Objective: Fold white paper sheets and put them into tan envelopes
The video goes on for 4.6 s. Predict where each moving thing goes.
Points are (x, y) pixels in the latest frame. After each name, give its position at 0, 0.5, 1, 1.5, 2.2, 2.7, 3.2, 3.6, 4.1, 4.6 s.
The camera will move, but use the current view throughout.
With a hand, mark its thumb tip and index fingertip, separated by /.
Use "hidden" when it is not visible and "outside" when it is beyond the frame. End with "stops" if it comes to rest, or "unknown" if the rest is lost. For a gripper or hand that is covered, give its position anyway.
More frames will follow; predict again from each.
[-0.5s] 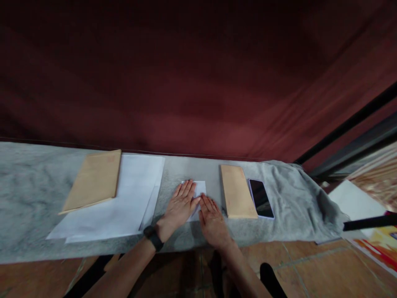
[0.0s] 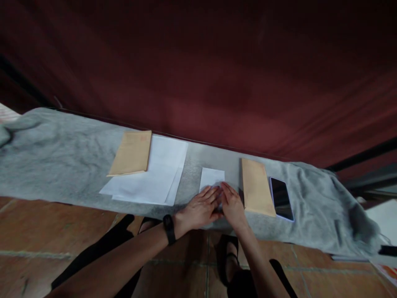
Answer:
folded white paper: (212, 186) (211, 185) (212, 186) (212, 186) (213, 187) (213, 185) (212, 186) (213, 186) (214, 180) (221, 178)
left hand: (223, 216)/(224, 198) (225, 228)/(226, 205) (210, 207)/(211, 189) (204, 195)/(204, 181) (210, 198)/(209, 183) (209, 198)/(210, 182) (209, 197)/(206, 182) (204, 189)/(206, 174) (207, 182)/(206, 172) (214, 189)/(212, 178)
right hand: (224, 194)/(219, 183) (211, 191)/(210, 181) (217, 189)/(219, 177) (218, 192)/(224, 180) (221, 193)/(224, 181) (213, 198)/(216, 184) (218, 197)/(223, 183) (218, 196)/(223, 183) (212, 198)/(214, 181) (227, 186)/(223, 178)

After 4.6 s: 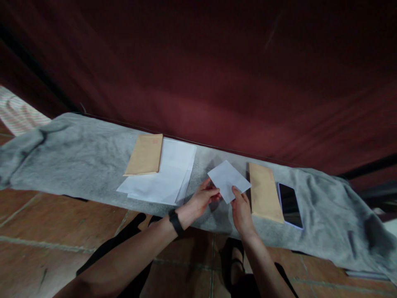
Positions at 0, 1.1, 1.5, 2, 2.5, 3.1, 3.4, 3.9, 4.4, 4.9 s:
folded white paper: (228, 181) (220, 190) (221, 199) (218, 200) stops
tan envelope: (145, 155) (145, 155) (145, 155) (145, 155) (147, 156) (141, 149) (176, 151) (200, 168) (203, 174) (206, 179)
left hand: (222, 192)/(220, 181) (205, 190)/(211, 171) (201, 178)/(207, 168) (142, 166)/(128, 158) (143, 164)/(132, 166) (130, 154)/(129, 159) (184, 163)/(173, 165) (215, 191)/(210, 184) (225, 202)/(221, 206) (211, 194)/(221, 169)
right hand: (235, 189)/(230, 181) (231, 190)/(234, 183) (233, 191)/(234, 185) (233, 195)/(231, 186) (229, 194)/(229, 186) (226, 190)/(226, 182) (217, 182)/(216, 176) (226, 184)/(222, 179) (226, 180)/(223, 179) (229, 183)/(226, 180)

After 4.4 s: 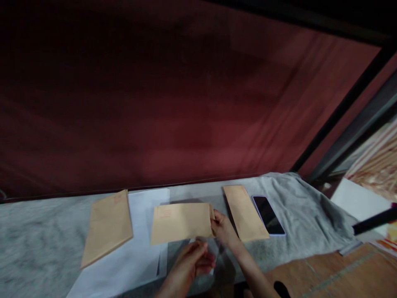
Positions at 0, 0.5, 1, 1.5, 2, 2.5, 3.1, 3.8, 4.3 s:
folded white paper: (208, 246) (208, 246) (208, 246) (208, 246) (208, 246) (208, 246) (202, 243) (209, 213) (214, 216)
tan envelope: (182, 222) (186, 227) (190, 226) (191, 232) (190, 244) (170, 230) (162, 234) (162, 231) (163, 228)
left hand: (212, 246)/(209, 253) (196, 243)/(197, 211) (195, 240)/(201, 211) (195, 246)/(203, 215) (198, 262)/(209, 224) (180, 239)/(185, 206) (170, 250)/(177, 212) (171, 246)/(176, 209) (171, 242)/(177, 207)
right hand: (206, 221)/(203, 219) (209, 223)/(206, 220) (214, 219)/(211, 216) (219, 227)/(216, 228) (210, 245)/(204, 237) (217, 219)/(215, 215) (217, 228)/(217, 226) (223, 209)/(227, 212) (226, 212)/(226, 217)

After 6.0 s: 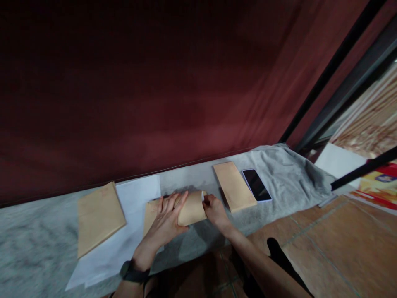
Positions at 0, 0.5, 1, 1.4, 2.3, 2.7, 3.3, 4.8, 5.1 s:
folded white paper: (203, 195) (205, 195) (200, 208) (195, 216) hidden hidden hidden hidden hidden
tan envelope: (175, 213) (176, 212) (188, 188) (187, 190) (189, 198) stops
left hand: (184, 223)/(186, 193) (184, 222)/(187, 193) (190, 206)/(186, 201) (192, 217)/(187, 208) (198, 194)/(198, 183) (199, 188)/(199, 177) (199, 220)/(200, 204) (201, 232)/(206, 221) (201, 233)/(206, 224)
right hand: (204, 205)/(200, 204) (203, 203)/(202, 197) (204, 201)/(202, 197) (204, 210)/(204, 208) (197, 214)/(193, 203) (199, 215)/(193, 203) (202, 206)/(196, 204) (180, 195)/(175, 188) (181, 202)/(175, 194)

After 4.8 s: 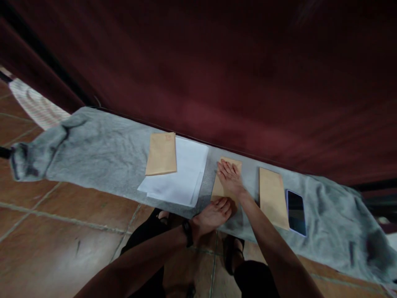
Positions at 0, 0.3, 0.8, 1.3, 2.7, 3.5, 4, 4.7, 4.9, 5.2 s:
tan envelope: (226, 184) (227, 183) (227, 182) (227, 182) (228, 181) (242, 179) (231, 183) (229, 186) stops
left hand: (227, 213)/(233, 208) (227, 214)/(232, 210) (223, 206)/(230, 203) (217, 203)/(220, 205) (216, 197)/(218, 183) (229, 196)/(225, 182) (224, 200)/(215, 181) (240, 177)/(243, 166) (240, 175)/(241, 164) (238, 180)/(242, 171)
right hand: (220, 173)/(218, 164) (219, 180)/(216, 170) (229, 200)/(222, 192) (232, 212)/(230, 208) (227, 210)/(233, 197) (248, 199)/(232, 195) unknown

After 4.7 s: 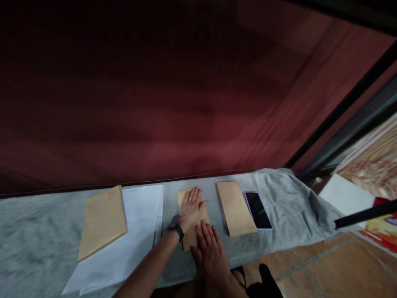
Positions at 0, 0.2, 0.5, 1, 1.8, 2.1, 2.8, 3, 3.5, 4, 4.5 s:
left hand: (204, 202)/(203, 190) (203, 200)/(201, 189) (203, 207)/(204, 195) (205, 229)/(208, 214) (217, 273)/(213, 242) (221, 279)/(214, 243) (218, 284)/(211, 252) (217, 286)/(212, 254) (209, 274)/(205, 250) (204, 268)/(204, 243) (209, 273)/(202, 244)
right hand: (195, 247)/(197, 228) (194, 251)/(195, 231) (197, 254)/(192, 240) (213, 238)/(206, 237) (200, 226)/(196, 216) (192, 209)/(193, 197) (198, 220)/(199, 205) (201, 228)/(200, 212) (207, 260)/(204, 239) (199, 265)/(196, 243) (196, 229)/(196, 213)

